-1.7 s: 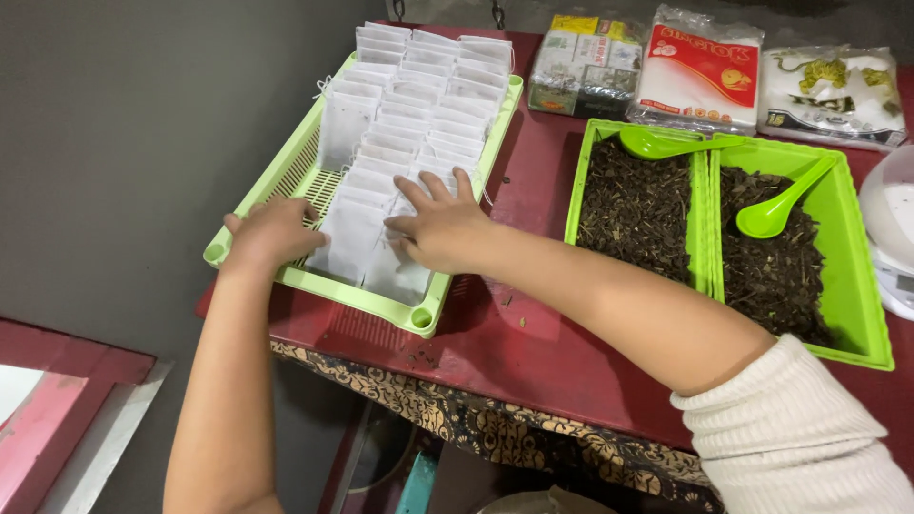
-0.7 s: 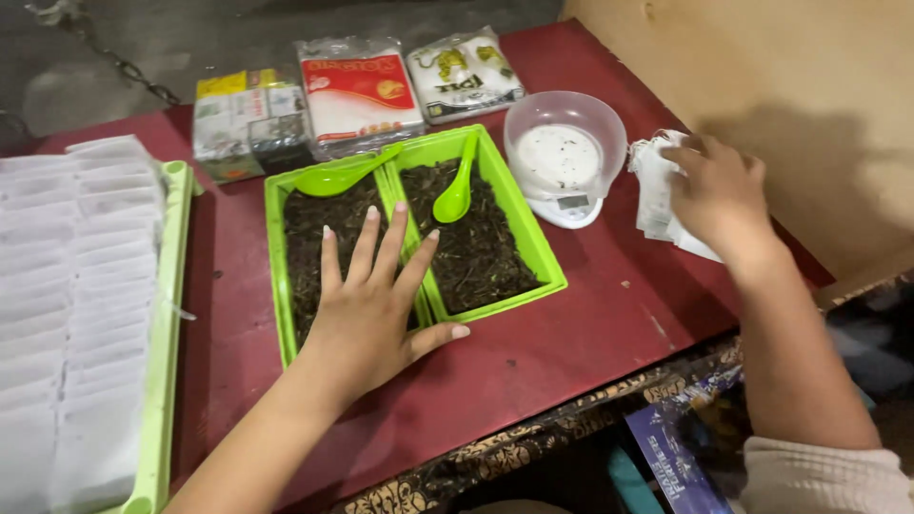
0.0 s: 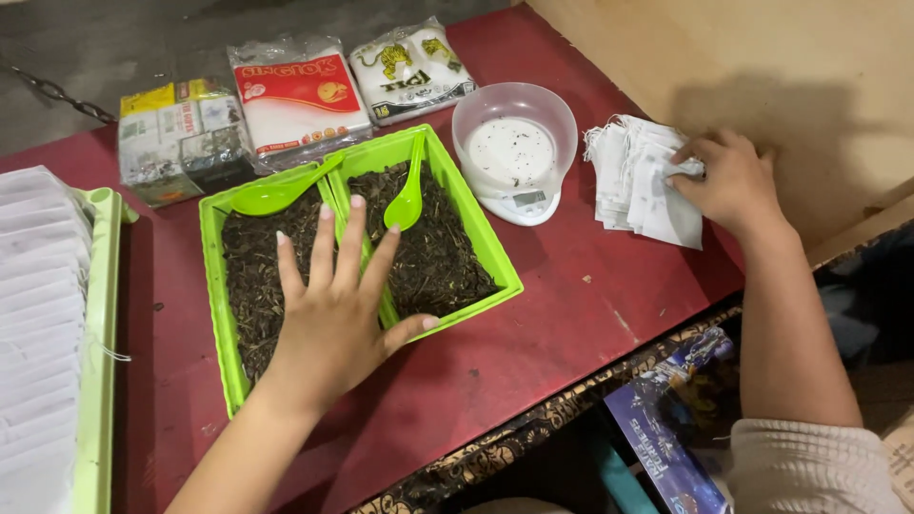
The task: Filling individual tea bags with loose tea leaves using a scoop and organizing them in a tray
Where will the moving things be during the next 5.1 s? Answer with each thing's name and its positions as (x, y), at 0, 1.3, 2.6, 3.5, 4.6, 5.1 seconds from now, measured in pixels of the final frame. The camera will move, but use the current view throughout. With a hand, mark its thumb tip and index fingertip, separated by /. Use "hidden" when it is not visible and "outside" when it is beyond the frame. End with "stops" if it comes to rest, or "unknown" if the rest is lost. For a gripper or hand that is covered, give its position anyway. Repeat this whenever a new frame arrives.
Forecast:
white drawstring tea bag: (665, 200) (325, 241) (280, 229) (300, 227) (283, 226) (299, 248)
left hand: (438, 324)/(395, 230) (302, 242)/(309, 230) (260, 202)/(258, 199) (270, 245)/(294, 220) (240, 221)/(269, 206) (283, 242)/(272, 227)
right hand: (673, 181)/(678, 167) (313, 217)/(319, 216) (305, 194)/(306, 193) (315, 203)/(310, 205) (321, 214)/(316, 207) (314, 233)/(335, 215)

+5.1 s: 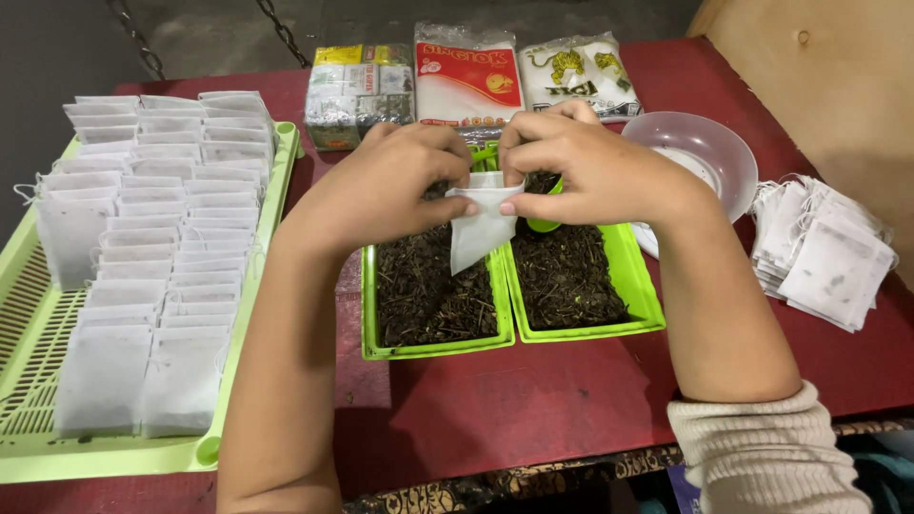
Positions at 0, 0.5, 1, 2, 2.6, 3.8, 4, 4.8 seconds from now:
white drawstring tea bag: (480, 223) (464, 187) (478, 173) (468, 169) (487, 147) (502, 163) (499, 177) (503, 156)
left hand: (469, 213)/(459, 197) (440, 179)/(459, 124) (433, 193)/(466, 112) (443, 152)/(467, 108) (520, 212)/(495, 59) (467, 170)/(457, 164) (471, 161)/(484, 143) (532, 215)/(515, 80)
right hand: (504, 213)/(523, 201) (503, 178)/(511, 174) (513, 160)/(517, 160) (505, 186)/(503, 182) (480, 177)/(487, 177) (536, 173)/(523, 146) (528, 187)/(515, 161) (529, 177)/(517, 156)

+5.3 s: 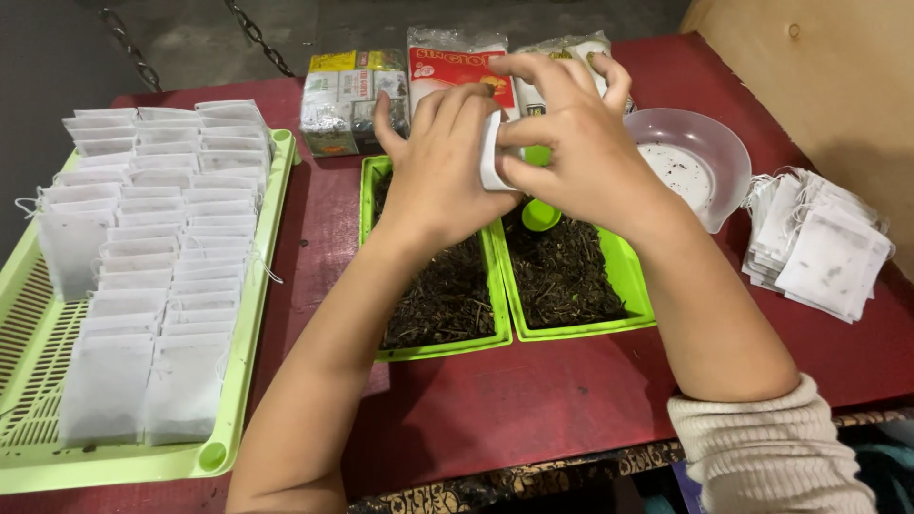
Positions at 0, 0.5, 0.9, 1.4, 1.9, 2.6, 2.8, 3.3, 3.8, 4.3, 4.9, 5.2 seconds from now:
white drawstring tea bag: (491, 154) (438, 157) (437, 162) (433, 160) (434, 162) (437, 167) (438, 169) (443, 174) (449, 186) (452, 199) (436, 177) (429, 173)
green plastic spoon: (544, 208) (544, 208) (549, 193) (542, 187) (542, 144) (540, 199) (539, 200) (542, 182) (548, 161) (520, 113) (549, 66) (562, 198)
left hand: (517, 191)/(493, 112) (480, 176)/(463, 121) (478, 183)/(462, 131) (473, 182)/(458, 123) (471, 183)/(459, 123) (473, 187)/(459, 131) (474, 190)/(461, 132) (478, 200)/(465, 144) (479, 218)/(473, 157) (487, 216)/(491, 137) (470, 197)/(469, 134) (460, 207)/(458, 155)
right hand: (501, 160)/(502, 172) (567, 153)/(542, 140) (577, 173)/(569, 173) (559, 164)/(548, 163) (562, 114)/(554, 121) (552, 167)/(538, 177) (545, 169)/(534, 170) (560, 137)/(545, 142) (576, 110)/(563, 109) (554, 66)/(544, 60) (642, 59)/(636, 49) (585, 176)/(583, 176)

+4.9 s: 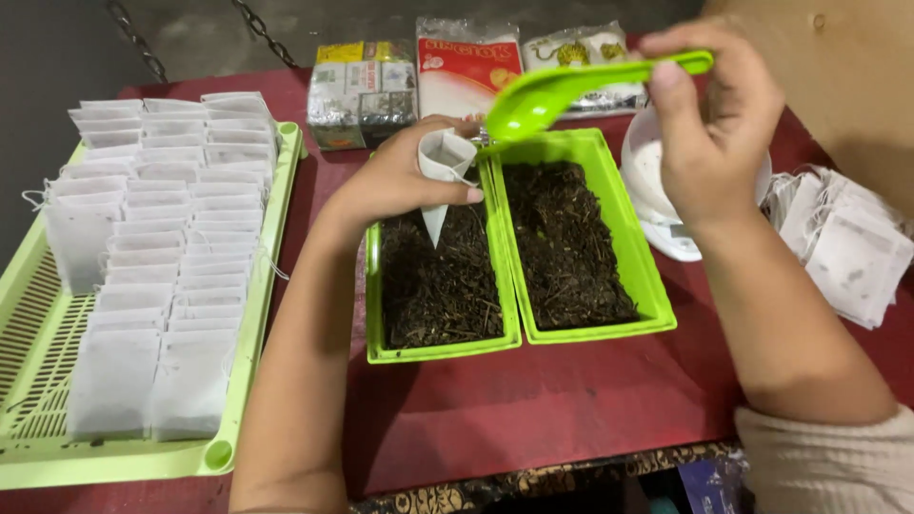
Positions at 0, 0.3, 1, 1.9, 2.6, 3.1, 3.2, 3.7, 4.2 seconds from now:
white drawstring tea bag: (443, 177) (436, 173) (440, 179) (459, 191) (462, 210) (453, 201) (451, 200) stops
green plastic spoon: (578, 86) (574, 218) (569, 244) (579, 189) (531, 152) (513, 173) (530, 158) (573, 245) (577, 243)
left hand: (477, 198)/(478, 132) (467, 208)/(465, 154) (475, 198)/(475, 142) (482, 223)/(487, 168) (498, 244)/(503, 181) (486, 228)/(492, 172) (484, 227)/(487, 162) (471, 218)/(477, 159) (470, 220)/(474, 174)
right hand: (662, 58)/(656, 47) (596, 177)/(595, 176) (579, 204)/(577, 208) (624, 136)/(611, 135) (588, 138)/(579, 127) (552, 197)/(563, 184) (589, 170)/(593, 170) (583, 218)/(585, 210) (583, 201)/(586, 203)

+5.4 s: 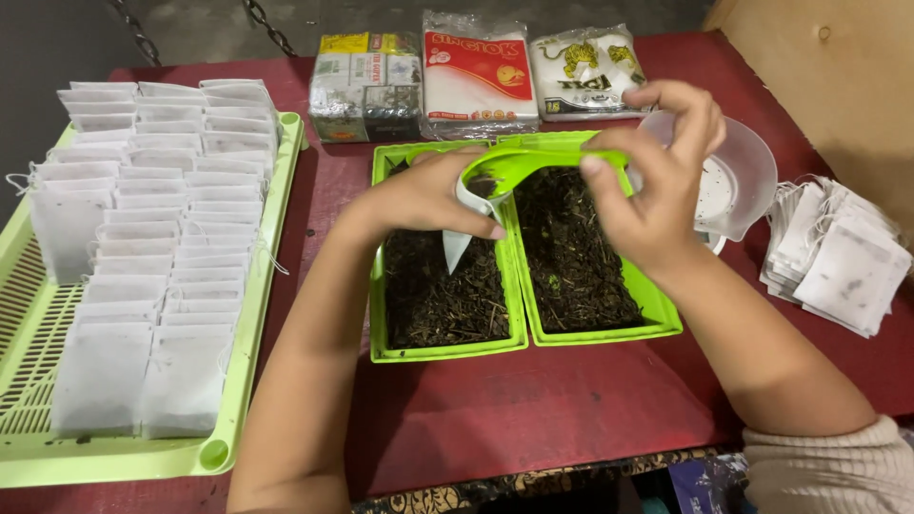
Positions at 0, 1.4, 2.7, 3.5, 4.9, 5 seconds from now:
green plastic spoon: (534, 160) (584, 238) (595, 170) (567, 170) (531, 161) (511, 171)
left hand: (497, 235)/(513, 168) (481, 233)/(489, 185) (479, 222)/(495, 169) (480, 223)/(496, 171) (489, 229)/(504, 169) (485, 231)/(499, 181)
right hand: (594, 155)/(593, 155) (600, 204)/(601, 193) (631, 142)/(640, 137) (593, 152)/(608, 159) (567, 173)/(572, 162) (547, 199)/(554, 183)

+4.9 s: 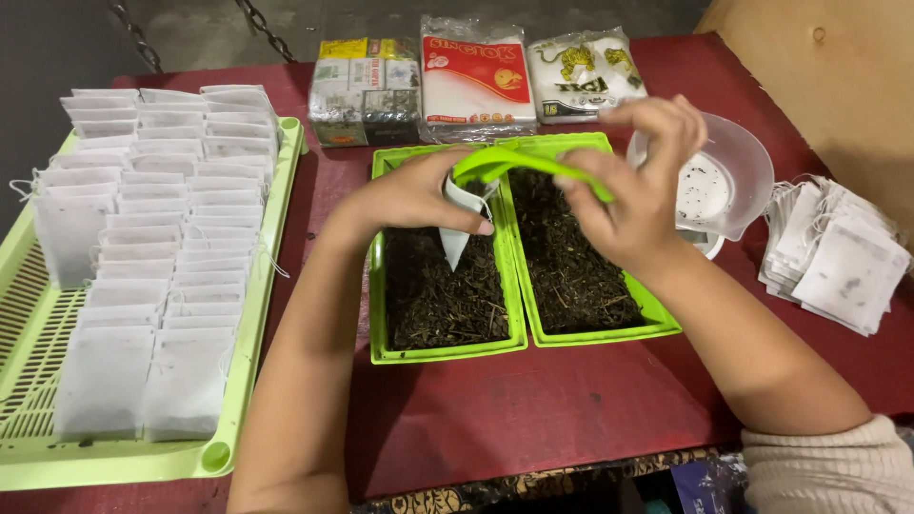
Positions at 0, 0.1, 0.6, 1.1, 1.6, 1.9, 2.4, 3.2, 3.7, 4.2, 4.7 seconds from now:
green plastic spoon: (527, 161) (507, 172) (601, 139) (562, 203) (566, 218) (567, 225) (579, 204) (535, 167) (577, 239) (602, 215) (580, 254)
left hand: (486, 230)/(501, 170) (483, 232)/(496, 183) (478, 227)/(490, 181) (478, 229)/(492, 182) (475, 237)/(484, 191) stops
right hand: (562, 173)/(568, 162) (543, 199)/(550, 183) (662, 122)/(668, 125) (585, 164)/(593, 168) (590, 178)/(590, 172) (586, 195)/(586, 189) (603, 159)/(603, 163) (581, 182)/(599, 184) (610, 206)/(611, 200) (642, 182)/(646, 178) (606, 218)/(609, 209)

